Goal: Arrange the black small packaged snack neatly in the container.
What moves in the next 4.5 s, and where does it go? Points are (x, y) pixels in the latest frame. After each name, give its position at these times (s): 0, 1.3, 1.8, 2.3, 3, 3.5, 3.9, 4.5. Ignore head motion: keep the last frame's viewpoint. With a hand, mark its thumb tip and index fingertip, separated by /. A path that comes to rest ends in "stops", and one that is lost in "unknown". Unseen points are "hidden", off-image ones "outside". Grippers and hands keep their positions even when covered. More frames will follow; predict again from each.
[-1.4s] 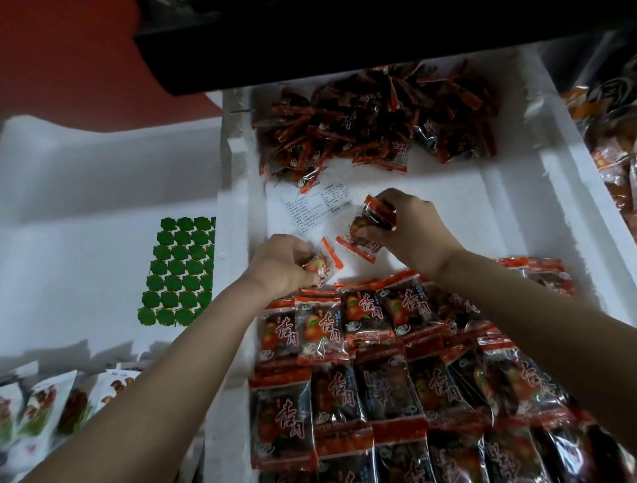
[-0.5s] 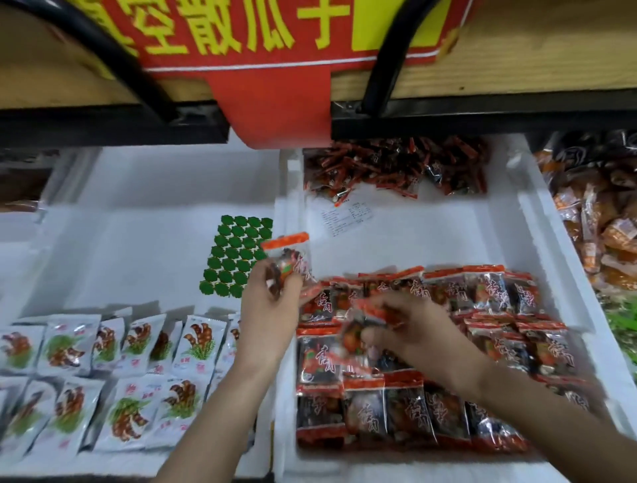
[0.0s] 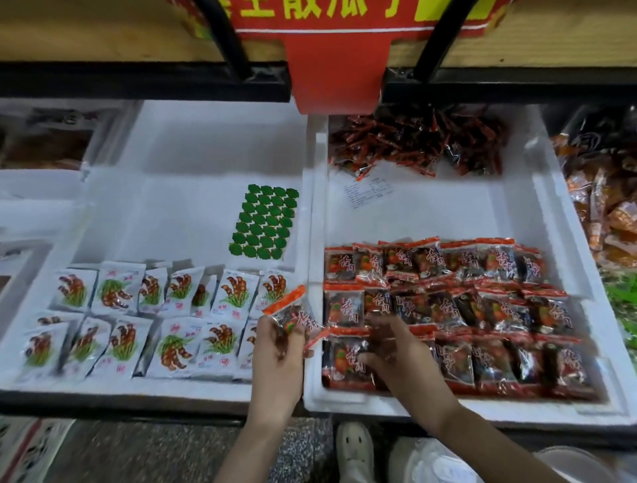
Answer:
black snack packet with orange edges: (297, 321) (320, 339) (340, 333) (393, 352) (381, 360) (380, 359) (380, 359) hidden
pile of black snack packets: (416, 141) (416, 141) (416, 141) (416, 141) (416, 141) (416, 141) (416, 141) (430, 141)
left hand: (298, 323)/(301, 316) (325, 337)/(327, 334) (343, 328)/(338, 312) (381, 353)/(375, 323) (345, 377)/(353, 368) (369, 333)/(368, 329) (421, 206)/(425, 186) (436, 155)/(439, 115)
right hand: (357, 354)/(366, 321) (355, 297)/(357, 299) (360, 302)/(361, 317) (405, 333)/(408, 351) (383, 347)/(405, 326) (413, 338)/(410, 325) (464, 198)/(473, 175) (461, 159)/(482, 125)

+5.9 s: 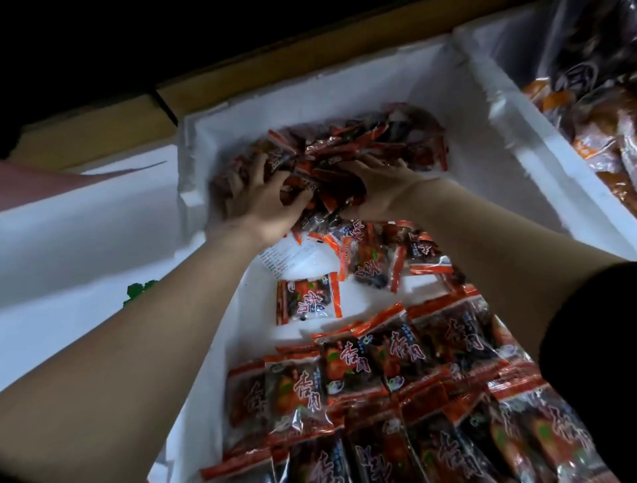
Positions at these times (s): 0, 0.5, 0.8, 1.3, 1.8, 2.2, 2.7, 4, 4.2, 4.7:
pile of black snack packets: (328, 189) (336, 214) (331, 219) (331, 227) (359, 243) (364, 231) (354, 241) (348, 241) stops
black snack packet with orange edges: hidden hidden hidden hidden hidden hidden hidden (448, 170) (494, 147) (495, 286)
black snack packet with orange edges: hidden hidden hidden hidden hidden hidden hidden (423, 208) (431, 187) (402, 288)
left hand: (310, 193)/(292, 176) (313, 204)/(294, 184) (300, 169)/(283, 137) (310, 178)/(302, 155) (340, 161)/(323, 147) (388, 184)/(381, 164) (417, 228)/(396, 205) (431, 207)/(426, 185) (437, 183)/(421, 170) (425, 296)/(391, 258)
right hand: (336, 211)/(336, 155) (348, 191)/(345, 152) (309, 190)/(303, 131) (296, 203)/(296, 151) (372, 136)/(368, 104) (387, 167)/(384, 134) (426, 204)/(413, 197) (452, 171)/(458, 154) (487, 145)/(496, 129) (488, 293)/(484, 286)

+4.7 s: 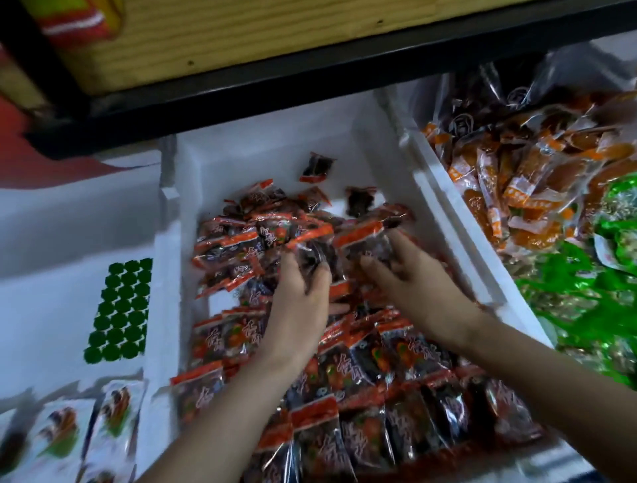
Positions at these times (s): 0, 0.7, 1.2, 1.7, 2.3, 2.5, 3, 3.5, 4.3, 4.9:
black snack packet with orange edges: (364, 251) (312, 391) (320, 459) (316, 465) hidden hidden hidden hidden (321, 453) (321, 453)
black snack packet with orange edges: (317, 257) (257, 374) (218, 400) (244, 429) outside outside (377, 432) (371, 443) (377, 446) (377, 446)
black snack packet with orange edges: hidden hidden hidden hidden hidden hidden hidden hidden (345, 237) (345, 220)
left hand: (327, 259)/(313, 239) (282, 372)/(241, 333) (231, 396)/(202, 351) (256, 424)/(244, 390) outside/(341, 468) (353, 474)/(337, 428) outside/(338, 423) outside/(337, 434) (309, 269)/(304, 250) (312, 252)/(308, 254)
right hand: (360, 255)/(359, 251) (316, 381)/(326, 405) (332, 426)/(335, 421) (328, 449)/(341, 439) outside/(332, 465) outside (386, 432)/(386, 422) (380, 456)/(375, 430) (348, 239)/(344, 218) (353, 210)/(356, 211)

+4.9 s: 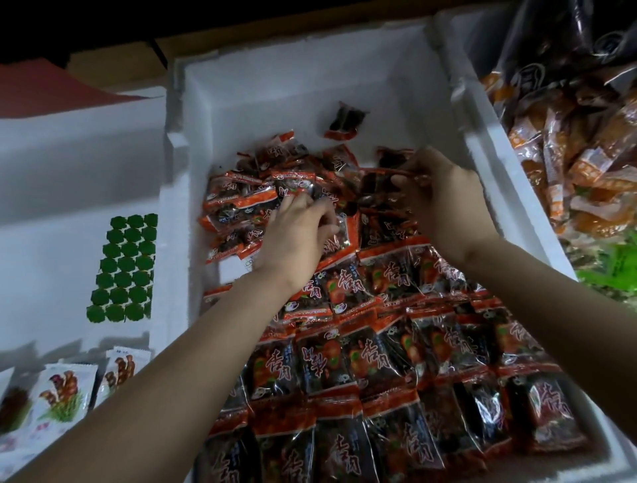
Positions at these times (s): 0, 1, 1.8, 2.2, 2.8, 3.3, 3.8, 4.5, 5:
black snack packet with orange edges: (386, 185) (484, 343) (458, 422) (462, 431) (489, 466) (489, 466) (489, 466) hidden hidden
black snack packet with orange edges: (333, 231) (408, 315) (416, 346) (408, 379) (543, 379) (499, 411) (494, 409) hidden hidden
left hand: (341, 220)/(336, 223) (516, 369)/(407, 280) (457, 360)/(402, 298) (424, 386)/(396, 331) (522, 440)/(532, 393) (459, 458)/(451, 421) (452, 462)/(450, 423) (366, 220)/(351, 199) (372, 204)/(364, 212)
right hand: (396, 174)/(399, 175) (483, 376)/(520, 290) (450, 397)/(451, 369) (448, 408)/(456, 356) (560, 371)/(552, 361) (497, 388)/(505, 339) (502, 418)/(498, 399) (385, 221)/(379, 191) (401, 177)/(405, 167)

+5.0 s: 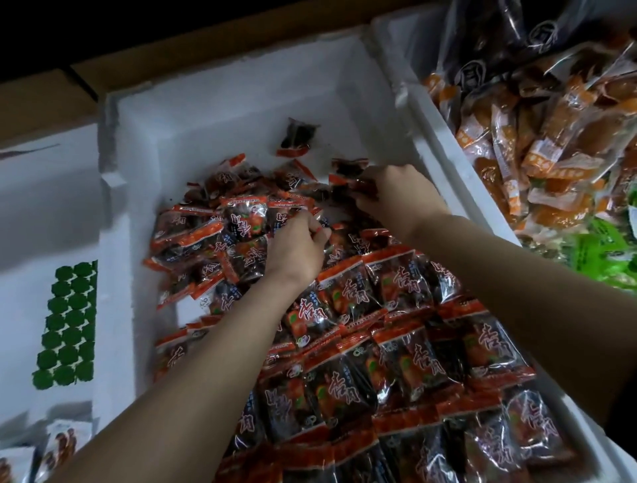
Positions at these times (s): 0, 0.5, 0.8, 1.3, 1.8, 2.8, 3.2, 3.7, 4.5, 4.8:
black snack packet with orange edges: (353, 187) (339, 226) (381, 293) (553, 384) (548, 432) (537, 415) stops
black snack packet with orange edges: (311, 227) (304, 248) (321, 291) (418, 378) (459, 410) (295, 431) (245, 401) (230, 418) (241, 416) (241, 416)
black snack packet with orange edges: hidden hidden hidden hidden hidden hidden hidden hidden (179, 264) (200, 243)
left hand: (328, 222)/(321, 231) (295, 209)/(313, 217) (366, 286)/(347, 260) (446, 365)/(423, 326) (494, 402)/(457, 368) (269, 416)/(258, 444) (178, 448)/(180, 431) (187, 470)/(186, 411) (182, 364)/(192, 324) (212, 261)/(191, 210)
right hand: (355, 190)/(358, 179) (354, 248)/(353, 219) (381, 319)/(388, 255) (545, 354)/(558, 327) (545, 420)/(541, 379) (329, 443)/(331, 427) (235, 387)/(245, 369) (219, 437)/(193, 369) (246, 319)/(238, 266) (258, 274)/(240, 233)

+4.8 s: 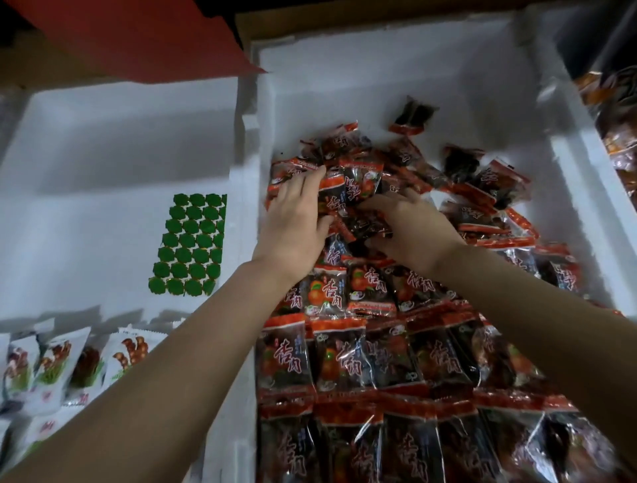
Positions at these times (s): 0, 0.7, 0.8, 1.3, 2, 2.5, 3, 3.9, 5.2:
black snack packet with orange edges: (364, 221) (373, 184) (389, 190) (404, 283) (476, 294) (435, 296) (412, 329) hidden hidden
black snack packet with orange edges: (326, 194) (327, 181) (329, 188) (338, 267) (413, 373) (318, 339) (312, 347) (363, 350) (449, 337)
left hand: (331, 213)/(323, 162) (313, 164)/(312, 174) (316, 169)/(317, 180) (344, 255)/(347, 245) (399, 317)/(438, 327) (299, 296)/(322, 307) (300, 311)/(319, 311) (341, 306)/(353, 306) (413, 367)/(418, 307)
right hand: (367, 236)/(356, 194) (387, 176)/(394, 183) (399, 182)/(409, 191) (377, 302)/(364, 247) (449, 313)/(451, 298) (444, 317)/(443, 317) (407, 288)/(416, 312) (406, 343)/(383, 310) (440, 332)/(468, 284)

